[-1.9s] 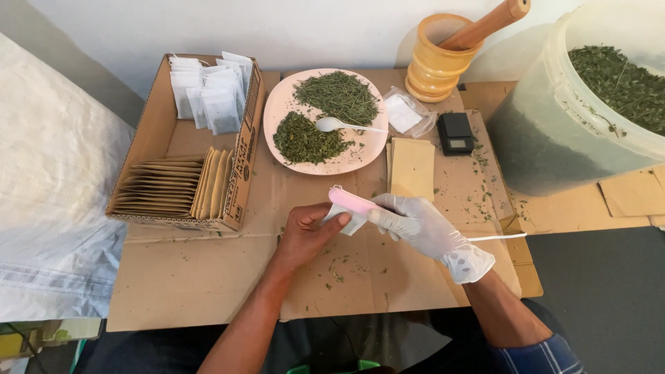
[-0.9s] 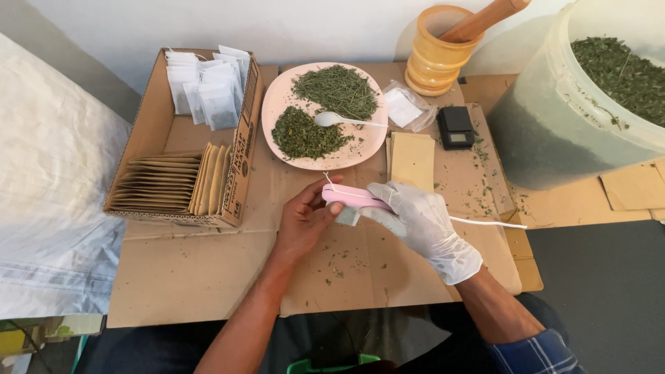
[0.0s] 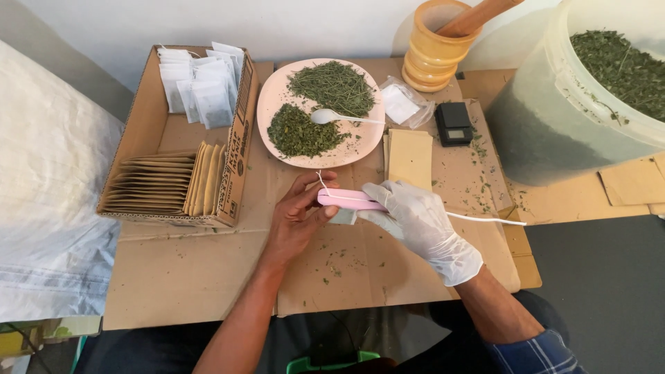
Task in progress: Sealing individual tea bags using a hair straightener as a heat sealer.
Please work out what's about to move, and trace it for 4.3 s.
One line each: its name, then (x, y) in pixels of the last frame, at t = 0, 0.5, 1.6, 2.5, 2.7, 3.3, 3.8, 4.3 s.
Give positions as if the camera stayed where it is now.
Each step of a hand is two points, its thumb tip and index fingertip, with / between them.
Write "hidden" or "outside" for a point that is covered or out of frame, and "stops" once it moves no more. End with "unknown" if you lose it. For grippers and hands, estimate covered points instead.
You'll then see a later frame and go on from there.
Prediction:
pink hair straightener: (370, 202) (371, 201) (370, 200) (367, 198) (365, 199) (366, 199) (387, 204) (465, 193)
white filled tea bag with string: (343, 215) (343, 214) (342, 212) (340, 215) (340, 216) (341, 217) (349, 221) (323, 190)
left hand: (336, 209)/(337, 187) (337, 207)/(338, 186) (333, 208)/(332, 183) (329, 207)/(329, 182) (329, 207)/(329, 183) (338, 210)/(331, 174) (343, 207)/(349, 203) (316, 188)/(319, 192)
right hand: (365, 212)/(367, 192) (367, 213)/(363, 189) (366, 208)/(363, 189) (365, 205)/(362, 188) (365, 206)/(361, 187) (365, 207)/(362, 189) (371, 217)/(372, 195) (446, 206)/(455, 179)

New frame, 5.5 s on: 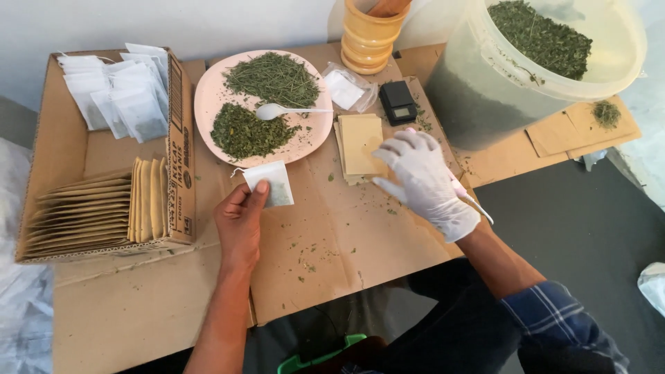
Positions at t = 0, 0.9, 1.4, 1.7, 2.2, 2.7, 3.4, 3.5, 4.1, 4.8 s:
pink hair straightener: (442, 169) (419, 163) stops
white filled tea bag with string: (269, 185) (269, 185) (270, 184) (267, 182) (253, 181) (256, 186) (284, 209) (286, 209) (283, 206) (281, 205)
brown paper envelope: (363, 144) (365, 146) (377, 145) (367, 125) (256, 78) (260, 138) (279, 221) (279, 223) (276, 230) (267, 233)
left hand: (263, 184)/(267, 189) (263, 185)/(267, 188) (263, 183)/(268, 187) (258, 183)/(263, 186) (243, 184)/(249, 186) (249, 187)/(253, 182) (276, 206)/(281, 213) (276, 206)/(282, 213) (278, 201)/(284, 204) (277, 201)/(286, 202)
right hand: (375, 180)/(378, 156) (379, 175)/(375, 169) (403, 156)/(402, 150) (395, 139)/(394, 130) (307, 85)/(295, 82) (298, 121)/(289, 116) (304, 187)/(288, 178) (304, 191)/(290, 180) (288, 212)/(277, 190) (279, 197)/(263, 171)

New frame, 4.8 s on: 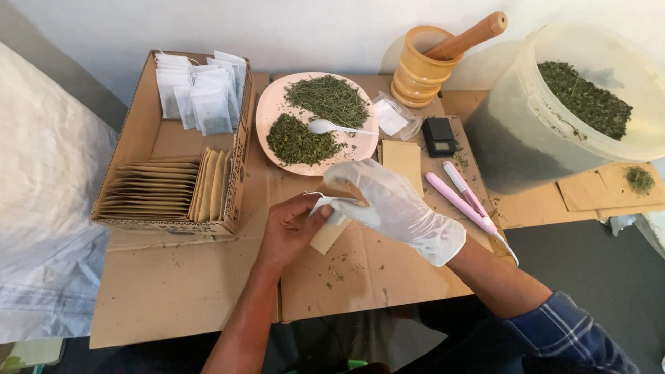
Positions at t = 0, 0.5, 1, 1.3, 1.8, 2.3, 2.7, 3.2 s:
white filled tea bag with string: (332, 211) (333, 212) (334, 210) (339, 201) (383, 164) (363, 212) (363, 210) (362, 222)
brown paper envelope: (330, 231) (331, 232) (331, 229) (332, 221) (327, 210) (329, 212) (327, 207) (336, 203)
left hand: (329, 207)/(337, 210) (333, 209)/(338, 214) (331, 210)/(337, 208) (325, 207)/(335, 203) (316, 205)/(325, 210) (326, 210)/(333, 217) (321, 210)/(313, 216) (349, 215)/(344, 184)
right hand: (332, 204)/(322, 178) (336, 210)/(328, 196) (335, 201)/(328, 195) (348, 190)/(341, 181) (388, 159)/(379, 151) (349, 204)/(346, 188) (349, 195)/(349, 187) (343, 200)/(349, 196)

